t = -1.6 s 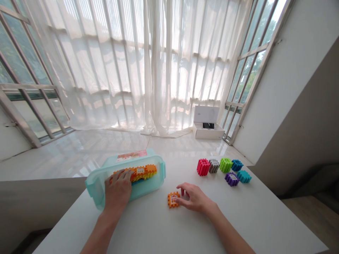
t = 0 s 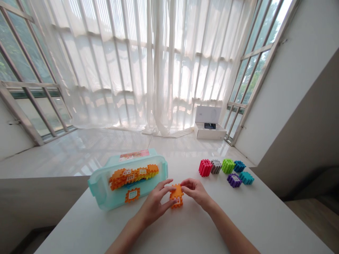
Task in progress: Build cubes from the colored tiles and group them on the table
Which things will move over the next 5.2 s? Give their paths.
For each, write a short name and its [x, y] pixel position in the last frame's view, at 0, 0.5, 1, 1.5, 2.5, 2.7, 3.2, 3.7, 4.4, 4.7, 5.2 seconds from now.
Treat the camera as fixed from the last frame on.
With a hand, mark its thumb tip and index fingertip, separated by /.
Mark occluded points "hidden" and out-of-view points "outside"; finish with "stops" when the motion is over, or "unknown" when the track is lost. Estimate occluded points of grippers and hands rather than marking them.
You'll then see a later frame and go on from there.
plain orange tile: [176, 190] [178, 191] [176, 191] [177, 195] [177, 199] stops
left hand: [175, 200]/[176, 191] [174, 201]/[175, 186] [171, 199]/[174, 185] [171, 201]/[172, 196] [171, 204]/[174, 203] [171, 204]/[173, 203] [168, 205]/[171, 204] [167, 206]/[170, 204] [169, 205]/[170, 205] [170, 206]/[171, 205] [164, 203]/[171, 194]
right hand: [181, 188]/[181, 187] [182, 186]/[183, 186] [181, 192]/[180, 186] [184, 200]/[181, 192] [184, 206]/[182, 198] [184, 207]/[182, 199] [185, 206]/[182, 200] [185, 206]/[182, 200] [184, 206]/[181, 198] [184, 206]/[182, 199] [183, 211]/[180, 194]

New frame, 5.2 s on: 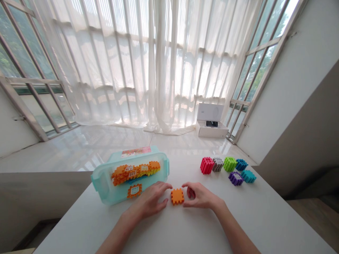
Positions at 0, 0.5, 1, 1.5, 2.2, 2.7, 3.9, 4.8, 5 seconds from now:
orange tile with white window: [135, 190] [137, 189] [162, 186] [173, 192] [174, 191] [178, 185] [178, 194] stops
left hand: [166, 199]/[173, 190] [139, 195]/[142, 190] [161, 184]/[165, 182] [175, 192]/[175, 184] [174, 189]/[174, 184] [172, 190]/[172, 184] [174, 199]/[175, 196] [170, 200]/[173, 197] [170, 201]/[173, 195]
right hand: [184, 207]/[181, 191] [184, 194]/[183, 184] [184, 186]/[184, 184] [178, 194]/[179, 196] [180, 197]/[175, 186] [184, 191]/[182, 183] [184, 201]/[182, 193] [185, 202]/[182, 196] [185, 205]/[182, 193]

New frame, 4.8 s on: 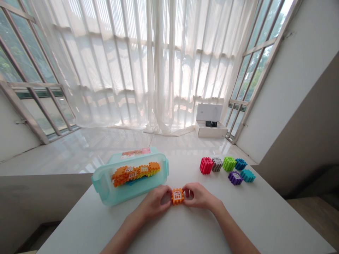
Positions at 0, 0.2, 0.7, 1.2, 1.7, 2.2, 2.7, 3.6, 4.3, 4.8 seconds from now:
orange tile with white window: hidden hidden hidden hidden [142, 171] [159, 175] [175, 186] [177, 185] [177, 190] [177, 194]
left hand: [170, 201]/[173, 197] [169, 202]/[173, 195] [147, 176]/[149, 175] [141, 177]/[146, 172] [141, 176]/[146, 175] [155, 182]/[160, 179] [170, 196]/[175, 195] [169, 189]/[173, 184] [171, 194]/[174, 189] [172, 199]/[174, 196]
right hand: [185, 202]/[182, 196] [185, 205]/[181, 193] [183, 190]/[182, 187] [183, 191]/[182, 188] [183, 190]/[182, 189] [183, 187]/[182, 187] [181, 189]/[178, 184] [182, 188]/[182, 183] [183, 194]/[182, 187] [184, 200]/[182, 193]

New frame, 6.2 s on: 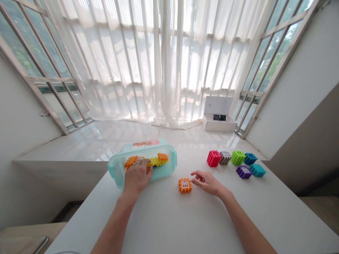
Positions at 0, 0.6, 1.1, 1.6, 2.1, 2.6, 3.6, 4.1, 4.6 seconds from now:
orange tile with white window: [144, 167] [147, 168] [177, 178] [181, 178] [185, 180] [185, 184] stops
left hand: [150, 166]/[150, 162] [151, 168]/[154, 166] [176, 173]/[173, 172] [178, 175]/[177, 173] [179, 182]/[180, 178] [179, 187]/[182, 184] [145, 163]/[145, 163] [143, 164]/[143, 168] [146, 163]/[149, 157]
right hand: [191, 180]/[190, 177] [192, 176]/[191, 175] [186, 187]/[185, 175] [188, 184]/[186, 176] [191, 185]/[189, 179] [192, 188]/[189, 182] [191, 179]/[190, 180] stops

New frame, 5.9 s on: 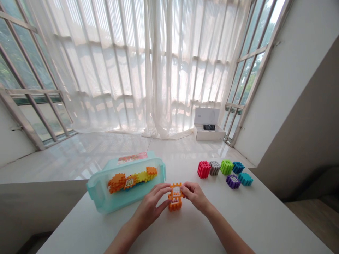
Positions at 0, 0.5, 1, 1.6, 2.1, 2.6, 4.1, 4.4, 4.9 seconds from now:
orange tile with white window: [176, 190] [174, 192] [174, 193] [174, 197] stops
left hand: [169, 200]/[173, 190] [168, 198]/[172, 192] [168, 198]/[172, 193] [168, 202]/[172, 194] [170, 204]/[172, 201] [169, 205]/[172, 201] [167, 207]/[172, 192] [167, 208]/[172, 193] [162, 200]/[167, 192]
right hand: [180, 186]/[182, 195] [179, 191]/[178, 186] [181, 199]/[179, 189] [183, 202]/[180, 195] [184, 204]/[180, 197] [183, 205]/[180, 198] [182, 208]/[183, 203] [182, 209]/[183, 204] [187, 209]/[180, 199]

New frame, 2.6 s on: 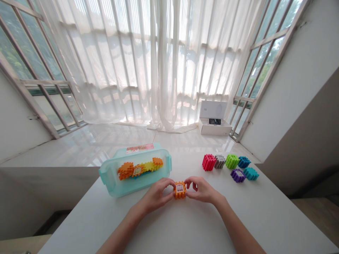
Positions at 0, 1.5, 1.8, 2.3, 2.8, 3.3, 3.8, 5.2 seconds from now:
plain orange tile: hidden hidden hidden hidden hidden [136, 162] [176, 181] [180, 181]
left hand: [174, 193]/[177, 190] [172, 195]/[177, 181] [172, 196]/[177, 182] [168, 188]/[172, 181] [138, 169]/[138, 167] [141, 168]/[144, 161] [169, 188]/[176, 185] [174, 187]/[176, 181]
right hand: [188, 194]/[184, 187] [186, 197]/[187, 193] [186, 197]/[187, 193] [191, 198]/[184, 188] [190, 184]/[186, 181] [189, 183]/[186, 181] [185, 179]/[183, 185] [185, 179]/[185, 177]

